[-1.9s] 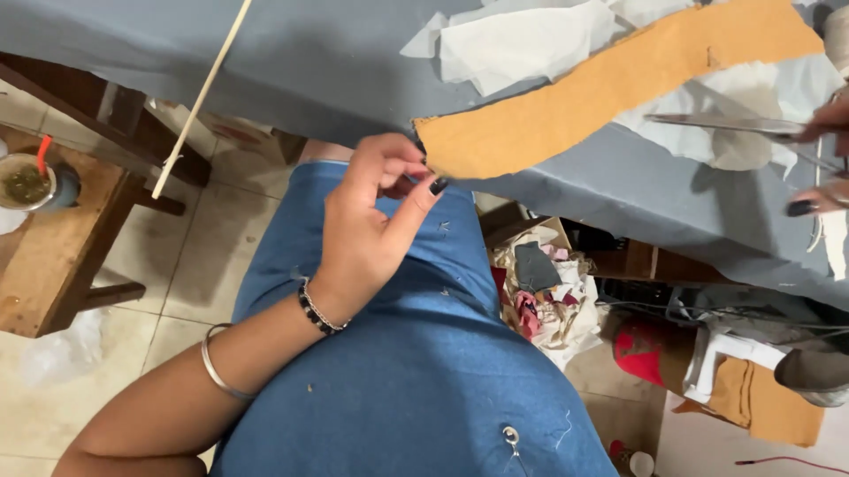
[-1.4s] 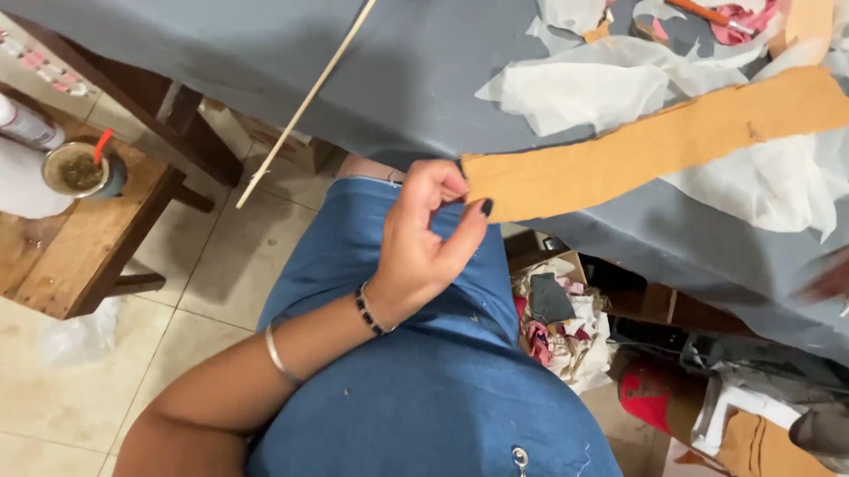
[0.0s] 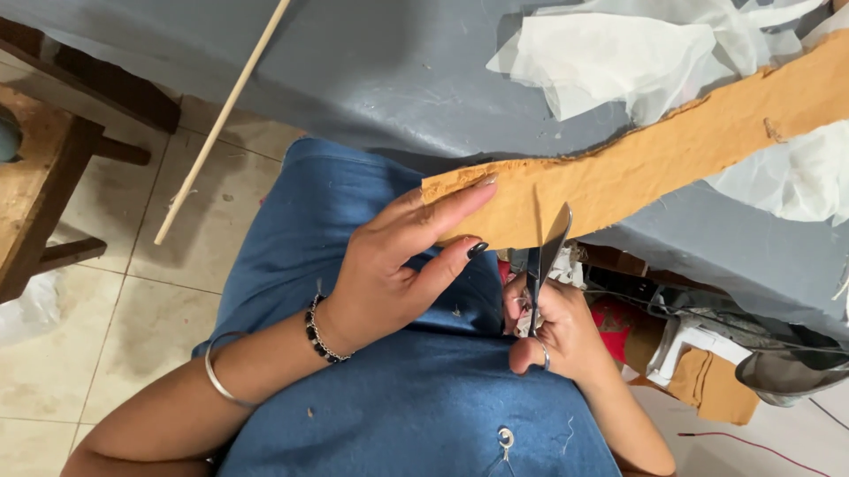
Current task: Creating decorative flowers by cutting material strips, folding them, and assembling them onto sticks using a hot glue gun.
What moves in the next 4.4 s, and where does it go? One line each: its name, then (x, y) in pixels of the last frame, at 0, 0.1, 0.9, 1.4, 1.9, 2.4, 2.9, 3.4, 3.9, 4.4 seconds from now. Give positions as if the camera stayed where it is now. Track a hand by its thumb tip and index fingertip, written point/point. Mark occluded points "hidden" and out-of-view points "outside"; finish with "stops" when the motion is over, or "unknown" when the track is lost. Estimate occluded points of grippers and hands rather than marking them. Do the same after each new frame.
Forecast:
long orange fabric strip: (657, 159) (656, 160) (652, 154) (660, 156) (657, 157) (664, 151) (706, 153) stops
metal scissors: (537, 276) (537, 276) (532, 262) (535, 234) (536, 213) (524, 197) (570, 261) (755, 300) (763, 168) (765, 187)
small orange fabric piece: hidden hidden hidden hidden hidden hidden (454, 259) (524, 318) (533, 326) (526, 311)
left hand: (469, 241)/(485, 191) (469, 240)/(485, 192) (462, 233)/(479, 185) (458, 239)/(476, 191) (452, 241)/(474, 194) (450, 254)/(478, 207) (445, 286)/(468, 238) (497, 323)/(510, 314) (502, 333)/(552, 288) (510, 332)/(552, 289)
right hand: (527, 363)/(518, 320) (526, 363)/(517, 320) (505, 337)/(521, 315) (516, 321)/(514, 297) (507, 305)/(508, 289) (499, 299)/(493, 281) (550, 365)/(522, 307) (575, 321)/(606, 310) (745, 245)/(788, 175) (543, 298)/(548, 283)

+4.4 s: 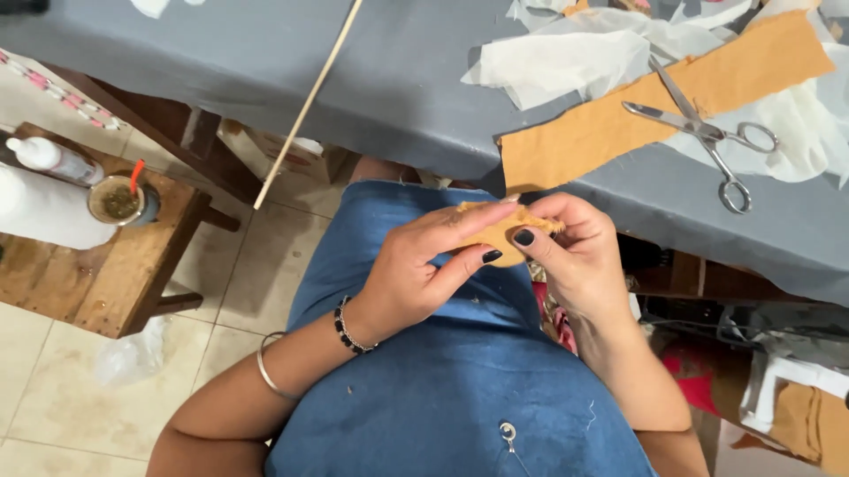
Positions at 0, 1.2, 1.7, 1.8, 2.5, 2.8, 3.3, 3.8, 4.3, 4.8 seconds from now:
small orange fabric piece: (501, 236) (492, 241) (490, 256) (493, 258) (480, 242) (473, 248) (474, 251) (471, 257) (477, 260) (470, 257)
left hand: (486, 247)/(507, 202) (456, 237)/(468, 241) (452, 269)/(468, 279) (451, 267)/(467, 273) (462, 247)/(469, 206) (463, 256)/(478, 210) (461, 262)/(480, 237) (471, 265)/(478, 239) (459, 241)/(467, 251) (466, 258)/(457, 246)
right hand: (520, 232)/(524, 221) (514, 253)/(519, 250) (514, 278)/(515, 287) (519, 274)/(517, 290) (523, 282)/(518, 260) (476, 266)/(495, 260) (493, 256)/(509, 244) (497, 244)/(510, 230) (461, 295)/(477, 223) (484, 248)/(485, 241)

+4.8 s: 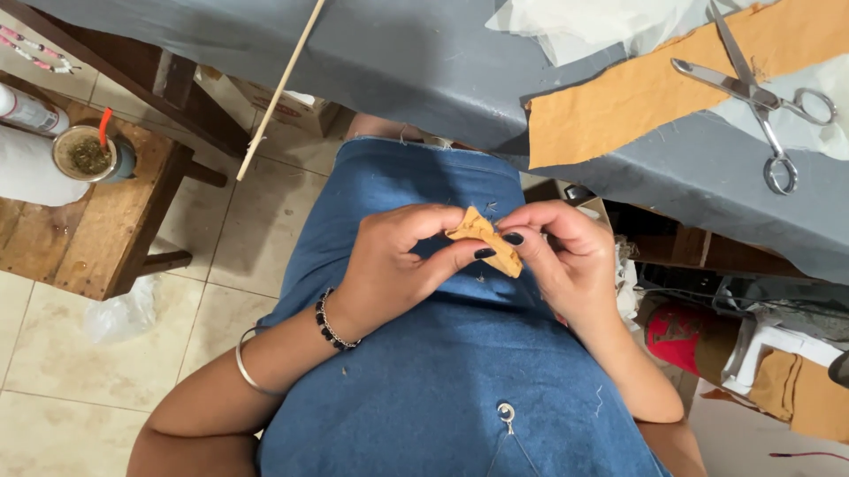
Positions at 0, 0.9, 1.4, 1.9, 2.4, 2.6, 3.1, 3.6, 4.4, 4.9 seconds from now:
small orange fabric piece: (486, 240) (488, 228) (474, 237) (478, 230) (478, 227) (478, 233) (495, 240) (493, 213) outside outside
cream fabric flower on a stick: (281, 87) (281, 87) (281, 87) (281, 87) (281, 87) (281, 87) (281, 87) (281, 87) outside hidden
left hand: (482, 243)/(472, 229) (470, 226)/(486, 209) (461, 211)/(478, 202) (466, 223)/(489, 206) (471, 235)/(479, 207) (476, 232)/(480, 213) (477, 226)/(489, 210) (459, 198)/(473, 176) outside outside
right hand: (501, 229)/(502, 220) (507, 229)/(508, 223) (486, 266)/(483, 252) (494, 226)/(495, 218) (492, 222)/(504, 211) (494, 231)/(503, 220) (485, 274)/(495, 193) (492, 219)/(497, 200) outside outside

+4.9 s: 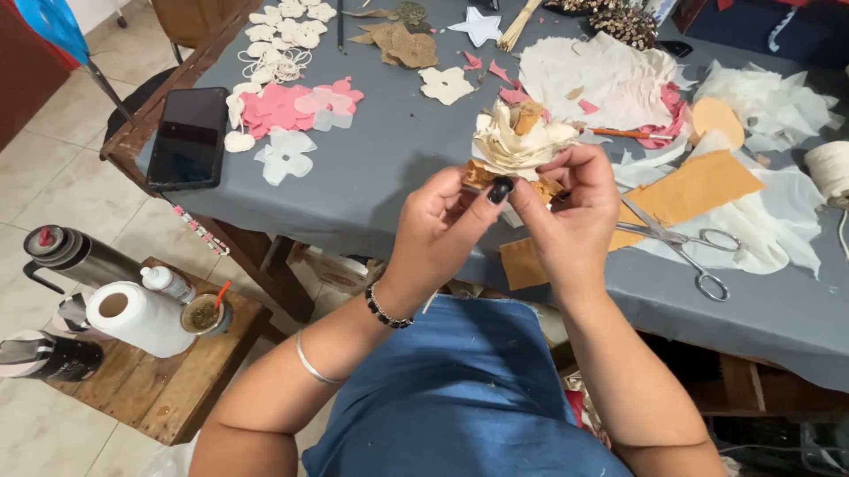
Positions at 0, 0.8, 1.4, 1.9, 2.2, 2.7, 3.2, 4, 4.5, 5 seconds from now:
small orange fabric piece: (511, 186) (495, 202) (496, 234) (514, 217) (575, 228) (587, 249) (603, 290) (571, 307) (555, 319) (551, 307)
cream fabric flower on a stick: (517, 139) (507, 157) (520, 184) (498, 163) (468, 140) (464, 155) stops
left hand: (500, 189)/(503, 189) (478, 177)/(482, 200) (493, 200)/(495, 219) (474, 193)/(471, 194) (449, 164)/(449, 161) (523, 196)/(513, 160) (585, 292)/(591, 282) (547, 307)/(554, 301) (536, 312)/(537, 311) (528, 305)/(529, 305)
right hand: (514, 176)/(553, 167) (502, 192)/(504, 180) (502, 198)/(512, 166) (547, 228)/(555, 213) (612, 241)/(619, 237) (632, 256)/(632, 248) (631, 316)/(628, 272) (579, 318)/(580, 309) (567, 321)/(567, 317) (567, 313)/(567, 308)

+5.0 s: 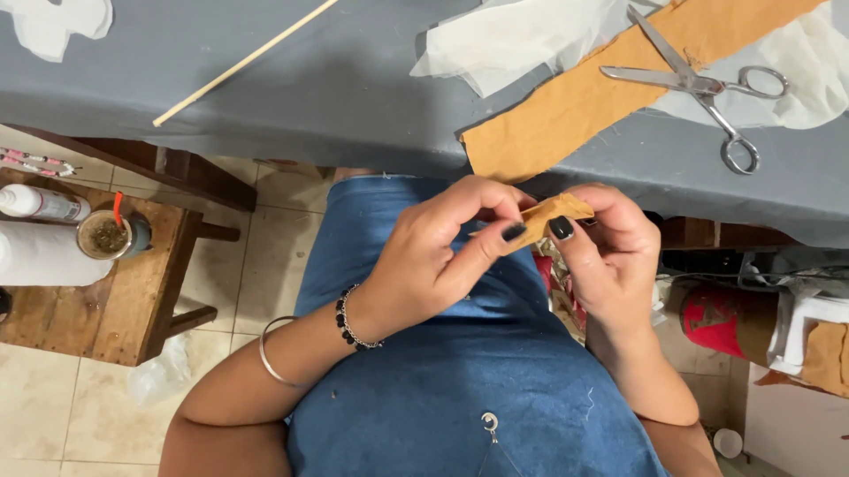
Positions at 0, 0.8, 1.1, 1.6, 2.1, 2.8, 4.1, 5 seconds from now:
small orange fabric piece: (541, 220) (653, 206) (682, 171) (670, 134) (689, 120) (679, 124) (667, 121) (712, 112)
left hand: (511, 230)/(511, 227) (624, 216)/(620, 228) (686, 137)/(683, 153) (638, 104)/(658, 122) (647, 105)/(645, 120) (649, 111)/(654, 111) (631, 109)/(616, 126) (667, 108)/(659, 124)
right hand: (559, 219)/(559, 209) (632, 214)/(657, 213) (686, 160)/(713, 175) (661, 153)/(668, 157) (651, 164)/(659, 163) (674, 158)/(667, 151) (654, 139)/(661, 134) (645, 173)/(637, 164)

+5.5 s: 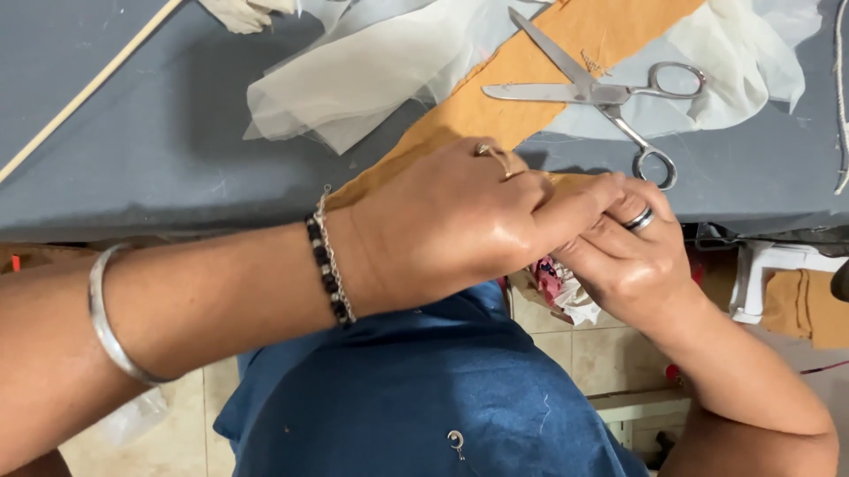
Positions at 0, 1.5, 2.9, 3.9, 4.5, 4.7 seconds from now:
small orange fabric piece: (564, 178) (519, 168) (580, 198) outside outside outside
left hand: (520, 190)/(611, 177) (532, 226)/(528, 210) (563, 226)/(579, 210) outside outside outside
right hand: (560, 216)/(544, 223) (514, 290)/(555, 194) outside outside outside outside

